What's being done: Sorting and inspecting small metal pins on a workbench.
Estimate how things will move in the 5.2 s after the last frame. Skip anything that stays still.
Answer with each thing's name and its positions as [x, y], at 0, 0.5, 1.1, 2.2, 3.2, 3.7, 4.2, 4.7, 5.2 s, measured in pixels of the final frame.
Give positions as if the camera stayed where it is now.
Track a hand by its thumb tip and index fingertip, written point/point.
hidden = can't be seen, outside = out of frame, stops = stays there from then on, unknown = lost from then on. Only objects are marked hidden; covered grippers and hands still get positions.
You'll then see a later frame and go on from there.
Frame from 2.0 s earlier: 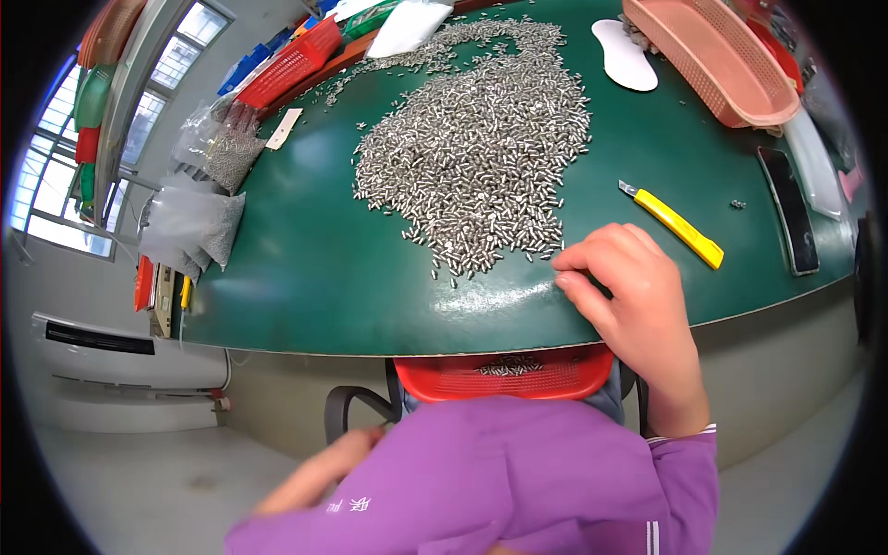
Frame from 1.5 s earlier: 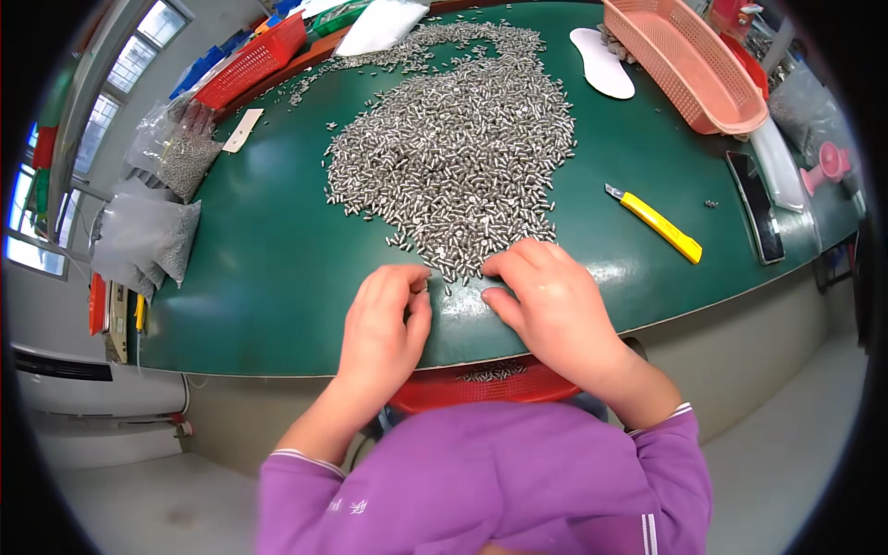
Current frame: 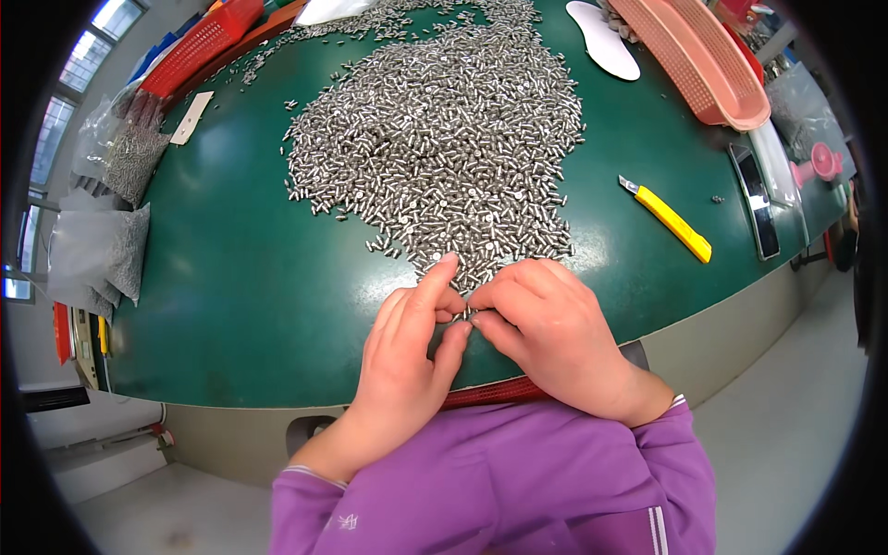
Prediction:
left hand: [455, 328]/[455, 253] [456, 334]/[453, 259] [443, 329]/[454, 261] [447, 340]/[428, 250] [448, 334]/[438, 252] [450, 329]/[446, 258] [453, 335]/[457, 270] [452, 338]/[457, 272] [443, 340]/[450, 268]

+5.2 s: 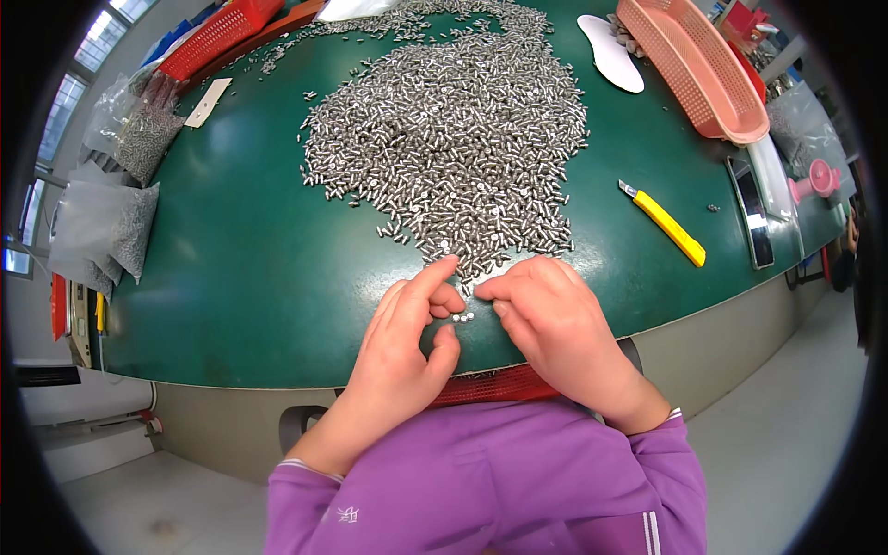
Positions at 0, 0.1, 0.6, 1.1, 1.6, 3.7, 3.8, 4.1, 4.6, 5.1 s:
small bunch of metal pins: [463, 316] [463, 316] [467, 315] [466, 322] [472, 343] hidden hidden hidden hidden hidden
left hand: [444, 328]/[456, 257] [442, 328]/[454, 256] [446, 328]/[456, 254] [454, 328]/[458, 258] [458, 349]/[468, 280] [444, 326]/[441, 247] [444, 326]/[441, 247] [446, 319]/[439, 242] [451, 326]/[447, 248] [448, 336]/[450, 258]
right hand: [498, 309]/[497, 295] [493, 314]/[493, 300] [482, 331]/[486, 305] [478, 331]/[476, 311] [484, 354]/[487, 336] [484, 317]/[492, 309] [484, 317]/[492, 309] [481, 309]/[488, 303] [482, 322]/[490, 312] [477, 340]/[481, 324]

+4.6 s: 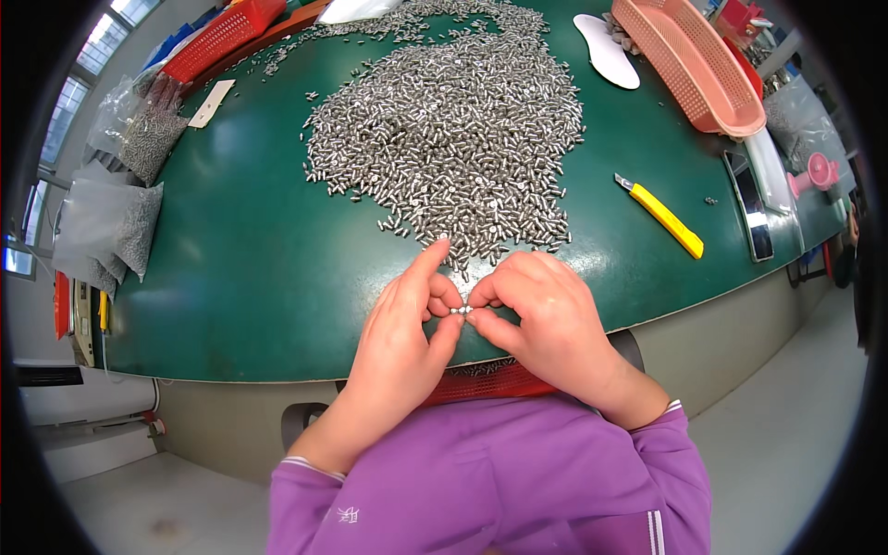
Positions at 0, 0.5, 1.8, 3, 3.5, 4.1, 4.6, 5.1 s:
small bunch of metal pins: hidden hidden [471, 296] [470, 297] [469, 305] [466, 305] [489, 368] hidden
left hand: [451, 320]/[446, 241] [448, 330]/[449, 251] [459, 304]/[463, 230] [454, 302]/[450, 227] [456, 317]/[452, 240] [449, 316]/[446, 239] [447, 312]/[451, 241] [438, 316]/[462, 255]
right hand: [481, 315]/[489, 304] [477, 332]/[480, 316] [496, 304]/[498, 294] [484, 301]/[489, 289] [484, 312]/[492, 299] [474, 317]/[481, 298] [498, 377]/[496, 360] [659, 233]/[671, 210]

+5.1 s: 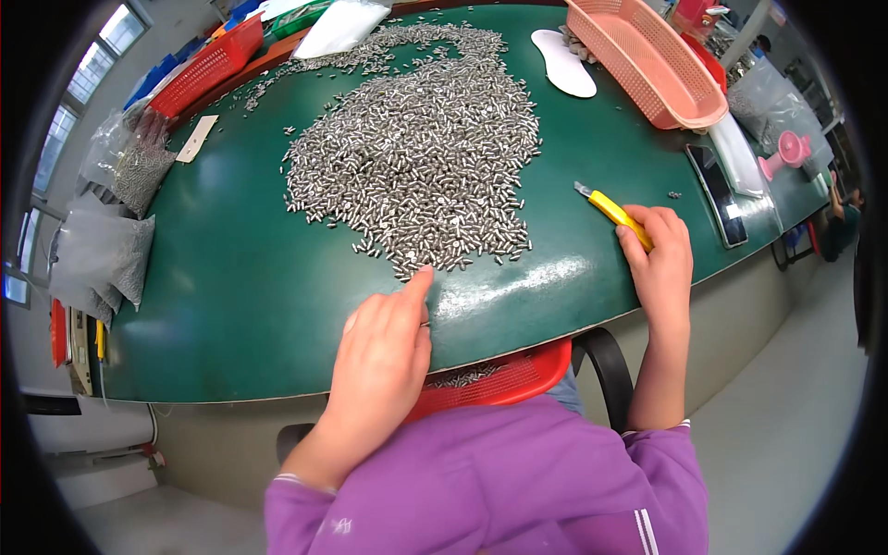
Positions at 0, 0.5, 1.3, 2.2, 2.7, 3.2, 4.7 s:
yellow utility knife: [617, 215] [508, 359] [485, 367] [617, 222] stops
single metal pin: [429, 327] [430, 333] [431, 334] [396, 326] [423, 356] hidden hidden
left hand: [413, 329]/[427, 270] [417, 339]/[411, 276] [420, 340]/[413, 288] [389, 327]/[370, 278] [413, 356]/[405, 301] [406, 320]/[384, 253] [406, 306]/[377, 240]
right hand: [622, 231]/[632, 208] [511, 389]/[492, 328] [499, 395]/[462, 331] [528, 292]/[517, 264] [447, 367]/[429, 350] [475, 292]/[470, 280] [599, 175]/[601, 155]

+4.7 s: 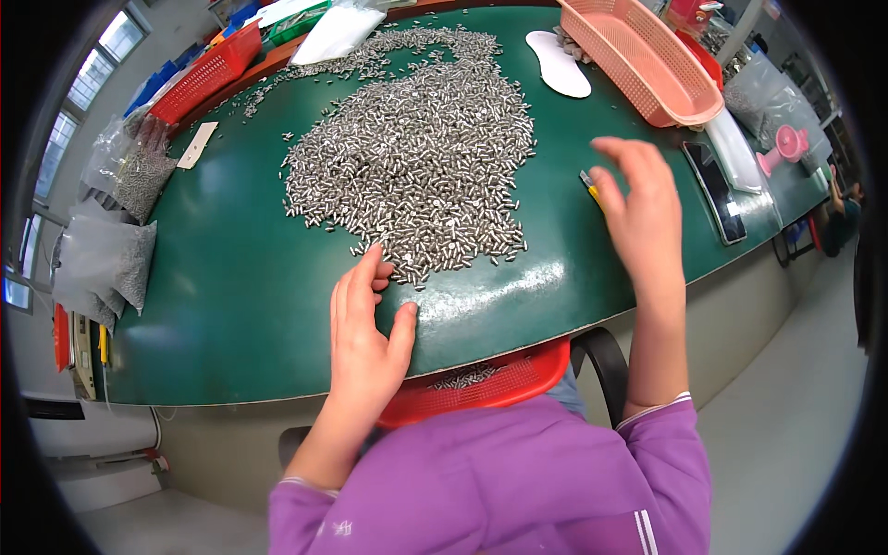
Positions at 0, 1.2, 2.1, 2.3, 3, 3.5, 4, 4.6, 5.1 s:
left hand: [405, 309]/[375, 244] [428, 319]/[420, 253] [430, 324]/[429, 261] [430, 324]/[428, 268] [426, 322]/[429, 271] [420, 327]/[414, 260] [419, 330]/[408, 257] [422, 332]/[416, 263] [423, 330]/[419, 264]
right hand: [595, 174]/[596, 155] [456, 311]/[452, 294] [455, 314]/[459, 303] [457, 319]/[464, 308] [455, 328]/[465, 316] [450, 330]/[452, 309] [452, 327]/[448, 309] [456, 328]/[451, 315] [450, 330]/[457, 320]

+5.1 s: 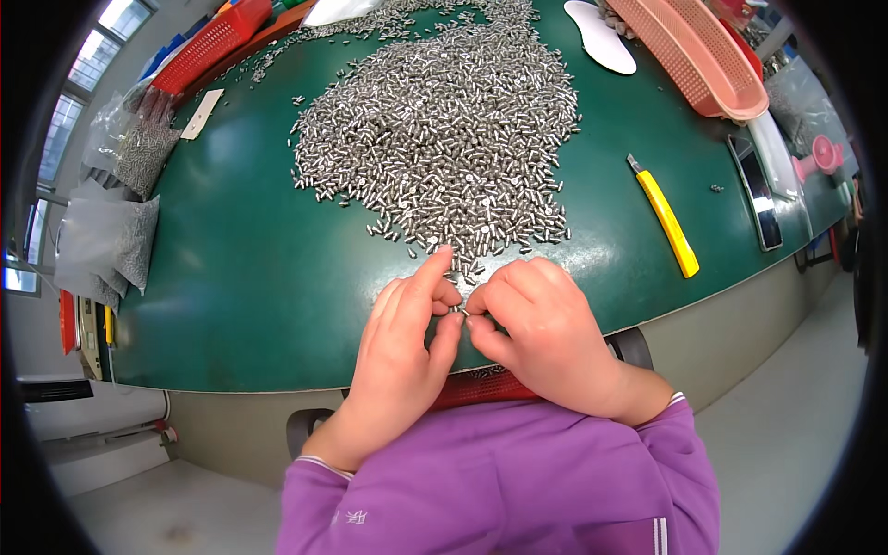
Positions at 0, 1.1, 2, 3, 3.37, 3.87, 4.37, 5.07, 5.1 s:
left hand: [447, 319]/[448, 247] [457, 321]/[445, 246] [456, 321]/[451, 249] [438, 316]/[432, 235] [446, 308]/[449, 238] [442, 310]/[439, 241] [443, 315]/[431, 244] [450, 321]/[447, 246] [450, 322]/[448, 247]
right hand: [478, 322]/[487, 313] [488, 314]/[490, 301] [492, 318]/[498, 309] [485, 317]/[486, 294] [482, 302]/[482, 291] [482, 310]/[484, 300] [479, 310]/[488, 304] stops

